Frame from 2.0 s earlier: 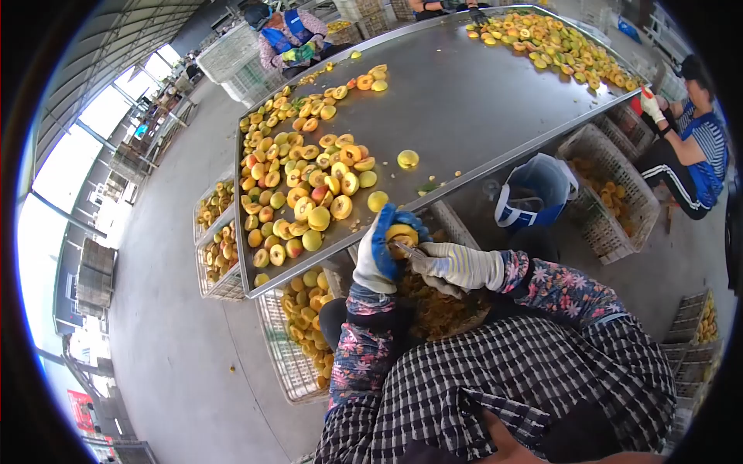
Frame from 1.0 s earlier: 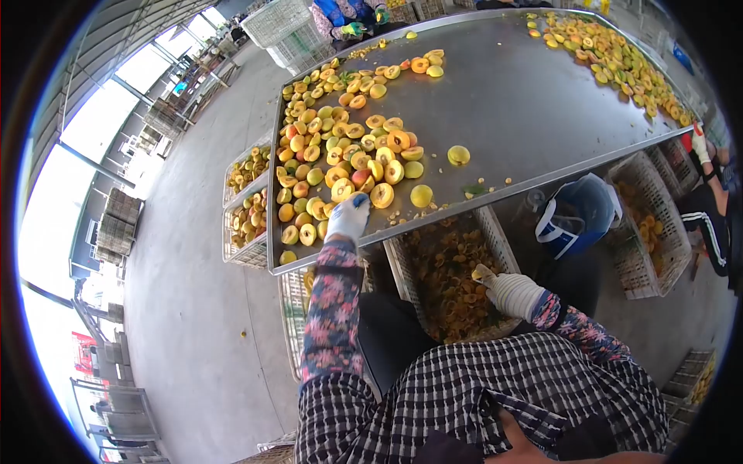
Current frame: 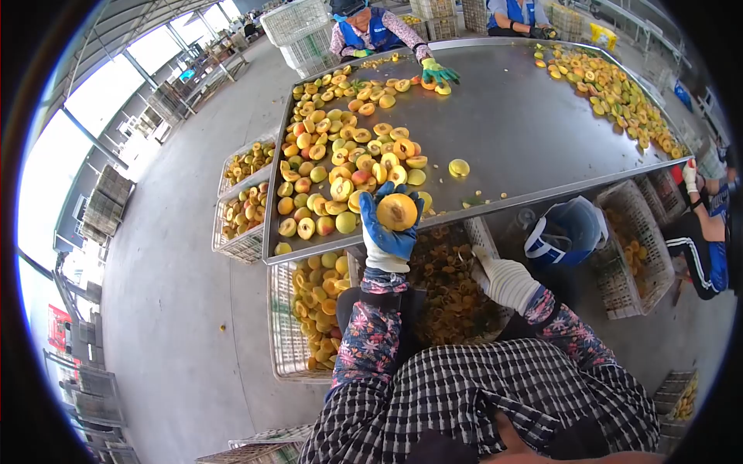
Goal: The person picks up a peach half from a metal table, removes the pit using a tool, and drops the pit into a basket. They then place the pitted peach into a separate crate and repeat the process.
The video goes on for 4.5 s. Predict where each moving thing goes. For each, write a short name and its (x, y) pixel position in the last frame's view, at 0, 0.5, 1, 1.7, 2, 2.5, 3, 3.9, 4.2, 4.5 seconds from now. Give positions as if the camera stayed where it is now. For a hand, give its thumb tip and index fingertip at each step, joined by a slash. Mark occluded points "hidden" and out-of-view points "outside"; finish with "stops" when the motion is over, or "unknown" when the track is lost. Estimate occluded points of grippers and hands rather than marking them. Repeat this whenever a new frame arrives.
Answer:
metal pitting tool: (469, 258) (456, 229) (452, 239) (448, 256) (446, 255) (452, 255) (454, 251) (469, 285) (464, 278) (470, 274)
yellow peach half: (397, 212) (442, 226) (439, 236) (444, 242) (443, 238) (449, 246) (454, 241) hidden hidden hidden
left hand: (359, 196)/(388, 186) (414, 219)/(442, 195) (403, 207)/(432, 209) (411, 227)/(431, 218) (402, 217)/(429, 212) (433, 212)/(454, 223) (442, 210)/(458, 221) (355, 232)/(358, 233) (428, 194)/(416, 184) (426, 189)/(420, 181)
right hand: (478, 274)/(480, 251) (459, 248)/(461, 229) (461, 260)/(472, 246) (450, 278)/(454, 269) (449, 275)/(456, 263) (457, 267)/(458, 287) (463, 252)/(460, 279) (476, 299)/(481, 288) (471, 292)/(477, 283) (476, 287)/(480, 280)

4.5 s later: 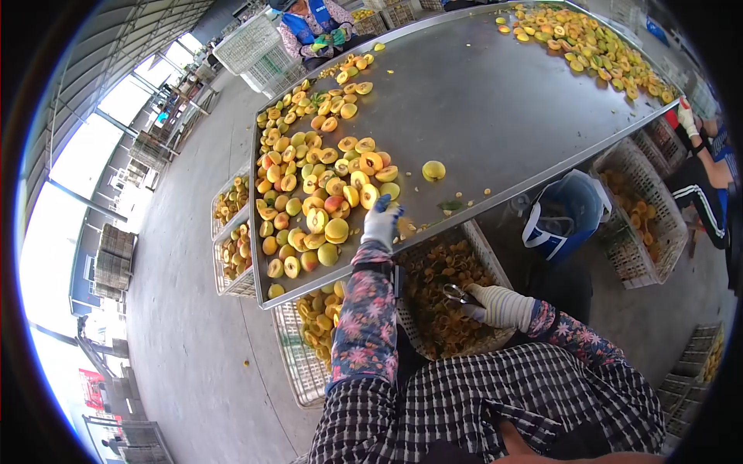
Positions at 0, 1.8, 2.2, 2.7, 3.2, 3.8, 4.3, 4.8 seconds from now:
metal pitting tool: (457, 295) (436, 314) (453, 313) (456, 304) (436, 274) (422, 295) (432, 295) (423, 311)
yellow-green peach half: (394, 210) (381, 290) hidden hidden hidden hidden hidden hidden
yellow peach half: hidden hidden hidden (381, 208) (397, 255) (410, 285) (423, 289) (420, 293)
left hand: (399, 206)/(393, 196) (371, 274)/(378, 266) (344, 229)/(340, 216) (382, 211)/(369, 196) (363, 238)/(392, 222) (377, 279)/(395, 258) (425, 284)/(422, 271) (385, 262)/(419, 272)
right hand: (465, 310)/(471, 297) (454, 332)/(457, 334) (468, 329)/(467, 309) (466, 322)/(469, 303) (444, 301)/(449, 279) (428, 317)/(436, 298) (434, 295)/(429, 299) (433, 320)/(436, 343)

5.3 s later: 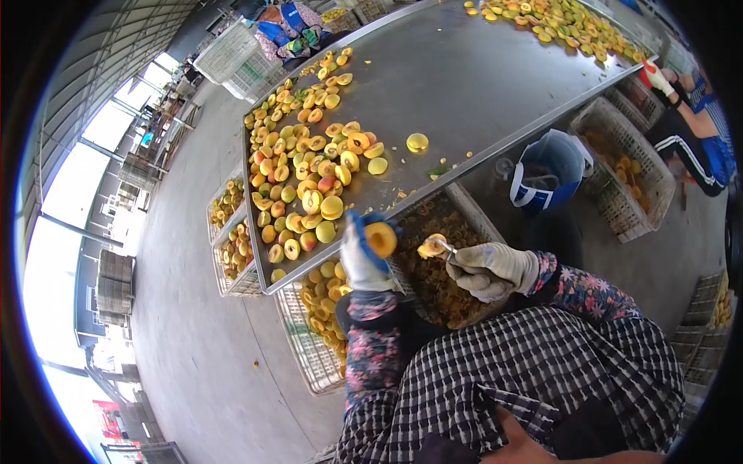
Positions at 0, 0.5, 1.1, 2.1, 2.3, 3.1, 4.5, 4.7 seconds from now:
metal pitting tool: (446, 247) (455, 260) (453, 259) (400, 220) (403, 224) (401, 228) (411, 239) (413, 244)
yellow peach half: hidden hidden (366, 193) (387, 213) (388, 217) (389, 222) (397, 231) (401, 239)
left hand: (377, 224)/(374, 217) (361, 181)/(351, 177) (368, 185)/(353, 172) (371, 208)/(383, 195) (373, 210)/(386, 199) (366, 212)/(384, 201) (364, 219)/(400, 213) (366, 218)/(401, 217)
right hand: (455, 253)/(456, 278) (471, 276)/(454, 261) (466, 272)/(451, 254) (407, 245)/(409, 225) (413, 249)/(412, 234) (414, 245)/(416, 226) (414, 254)/(413, 250) (418, 261)/(419, 259)

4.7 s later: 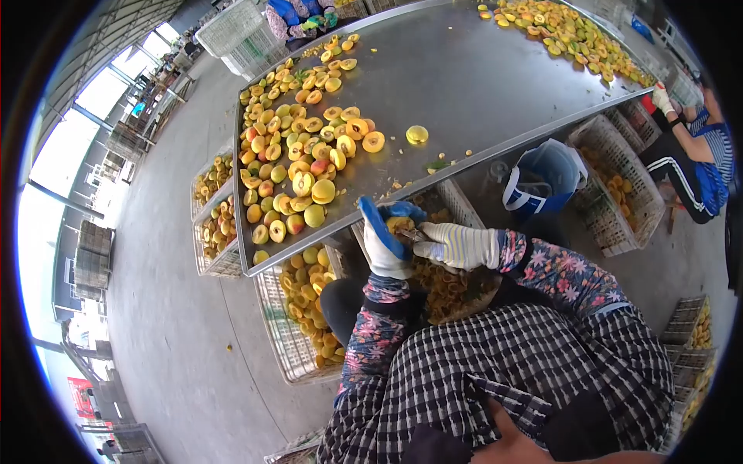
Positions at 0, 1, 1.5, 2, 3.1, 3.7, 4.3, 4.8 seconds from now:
metal pitting tool: (411, 234) (416, 235) (452, 255) (443, 248) (422, 217) (413, 230) (407, 229) (409, 238)
yellow peach half: hidden hidden hidden (321, 168) (408, 211) (402, 225) (398, 214) (403, 228)
left hand: (366, 203)/(401, 205) (363, 197)/(401, 204) (313, 223)/(314, 228) (330, 178)/(323, 168) (377, 202)/(401, 187) (369, 202)/(400, 201) (364, 196)/(399, 192) (371, 203)/(404, 201)
right hand: (416, 252)/(416, 250) (425, 242)/(427, 261) (460, 264)/(453, 244) (453, 261)/(444, 236) (426, 240)/(422, 242) (429, 242)/(433, 227) (415, 245)/(412, 243) (413, 245)/(420, 260)

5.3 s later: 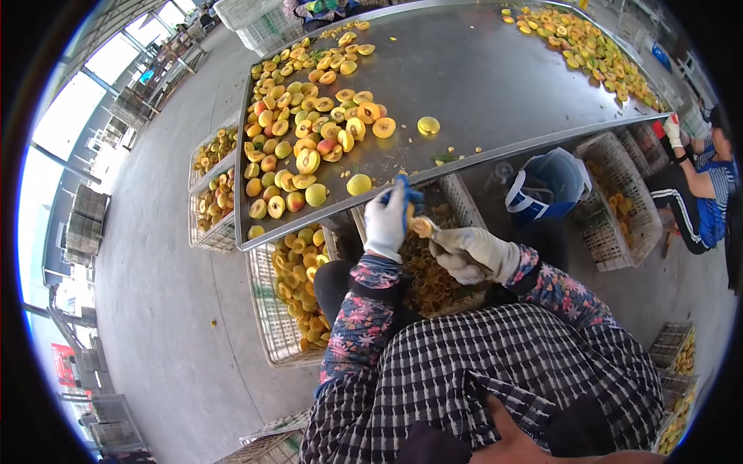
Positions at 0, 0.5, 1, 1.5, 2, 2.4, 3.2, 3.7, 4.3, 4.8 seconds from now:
metal pitting tool: (430, 227) (446, 245) (439, 235) (398, 208) (405, 220) (407, 222) (408, 219) (403, 222) (412, 226) (444, 236)
yellow-green peach half: (359, 184) (359, 184) (346, 168) (389, 202) (395, 210) (398, 213) (397, 208) (396, 211) (414, 212) (361, 231)
left hand: (394, 180)/(412, 195) (353, 176)/(340, 169) (328, 161)/(341, 152) (370, 188)/(386, 174) (370, 191)/(389, 187) (371, 196)/(385, 188) (376, 186)/(395, 182) (365, 181)/(404, 192) (398, 182)/(419, 196) (348, 209)/(357, 206)
right hand: (439, 231)/(437, 254) (457, 261)/(448, 237) (448, 252)/(443, 227) (409, 226)/(417, 206) (420, 242)/(423, 218) (413, 237)/(413, 242) (411, 239)/(404, 223) (408, 234)/(404, 237) (422, 223)/(421, 248) (449, 249)/(447, 250)

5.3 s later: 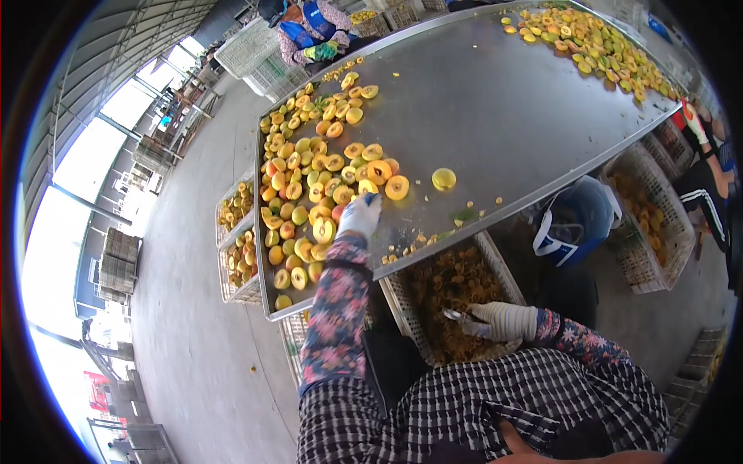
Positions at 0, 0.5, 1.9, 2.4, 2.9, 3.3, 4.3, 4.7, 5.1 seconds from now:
metal pitting tool: (459, 317) (461, 309) (422, 307) (427, 306) (431, 315) (431, 316) (461, 332) (460, 337) (429, 312)
orange-yellow peach half: (397, 188) (402, 193) (407, 300) (418, 297) (425, 300) (429, 298) hidden hidden hidden
yellow-green peach half: (336, 266) (336, 266) (336, 266) (336, 266) (336, 266) (336, 266) (329, 269) (326, 270) (362, 285)
left hand: (379, 196)/(370, 201) (402, 186)/(396, 182) (370, 297)/(395, 273) (378, 282)/(418, 275) (385, 275)/(429, 283) (398, 267)/(433, 280) (344, 262)/(330, 247) (318, 260)/(309, 251) (317, 272)/(347, 254)
right hand: (466, 330)/(472, 321) (470, 321)/(472, 312) (429, 327)/(429, 316) (438, 322)/(439, 324) (432, 325)/(431, 340) (444, 315)/(441, 340) (469, 343)/(478, 327) (469, 349)/(476, 331) (440, 338)/(443, 314)

